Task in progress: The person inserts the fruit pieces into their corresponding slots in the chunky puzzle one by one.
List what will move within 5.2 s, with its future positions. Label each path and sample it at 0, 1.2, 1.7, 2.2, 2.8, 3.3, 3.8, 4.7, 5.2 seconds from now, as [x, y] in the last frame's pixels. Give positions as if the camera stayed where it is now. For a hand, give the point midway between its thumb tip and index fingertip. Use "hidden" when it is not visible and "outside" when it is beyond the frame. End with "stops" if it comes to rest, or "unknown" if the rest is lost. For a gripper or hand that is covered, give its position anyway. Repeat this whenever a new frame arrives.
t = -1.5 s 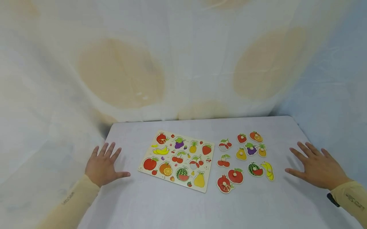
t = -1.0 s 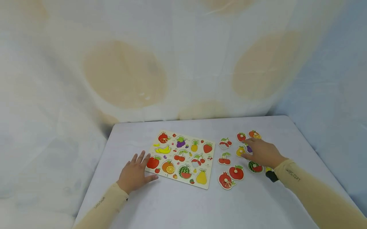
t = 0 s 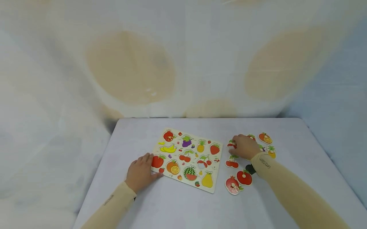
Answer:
red and white lychee puzzle piece: [232, 145] [228, 150] [204, 163] stops
right hand: [232, 147] [227, 154] [206, 165] [201, 164] [202, 164] [207, 161] [247, 156] [251, 158] [250, 159]

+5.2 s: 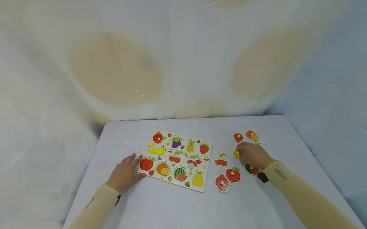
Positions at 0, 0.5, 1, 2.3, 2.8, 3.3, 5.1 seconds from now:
yellow pear puzzle piece: [237, 153] [237, 153] [236, 153] [221, 164] [205, 173] [198, 179] [198, 179]
right hand: [238, 156] [237, 155] [236, 156] [220, 167] [204, 177] [198, 182] [201, 183]

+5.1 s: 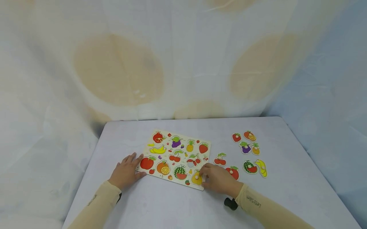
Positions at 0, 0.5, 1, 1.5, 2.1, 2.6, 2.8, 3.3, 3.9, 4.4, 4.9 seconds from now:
red strawberry puzzle piece: [236, 137] [236, 137] [236, 137] [237, 138] [237, 137] [237, 138] [236, 138] [236, 140] [230, 142] [218, 144] [208, 146]
right hand: [201, 181] [210, 171] [230, 148] [236, 139] [237, 140] [237, 140] [237, 141] [235, 142] [229, 144] [218, 146] [207, 148]

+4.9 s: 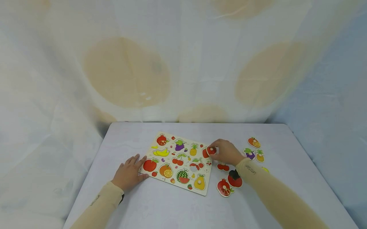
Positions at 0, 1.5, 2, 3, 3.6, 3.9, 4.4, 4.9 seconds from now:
right hand: [210, 152] [206, 154] [206, 154] [224, 154] [225, 164] [224, 166] stops

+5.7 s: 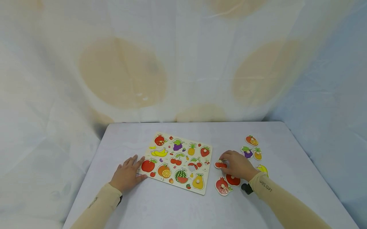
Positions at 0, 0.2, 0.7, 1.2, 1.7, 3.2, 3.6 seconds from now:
red cherries puzzle piece: [220, 164] [221, 163] [218, 161] [203, 156] [186, 158] [176, 160] hidden
right hand: [221, 166] [221, 166] [217, 163] [203, 158] [186, 159] [177, 162] unknown

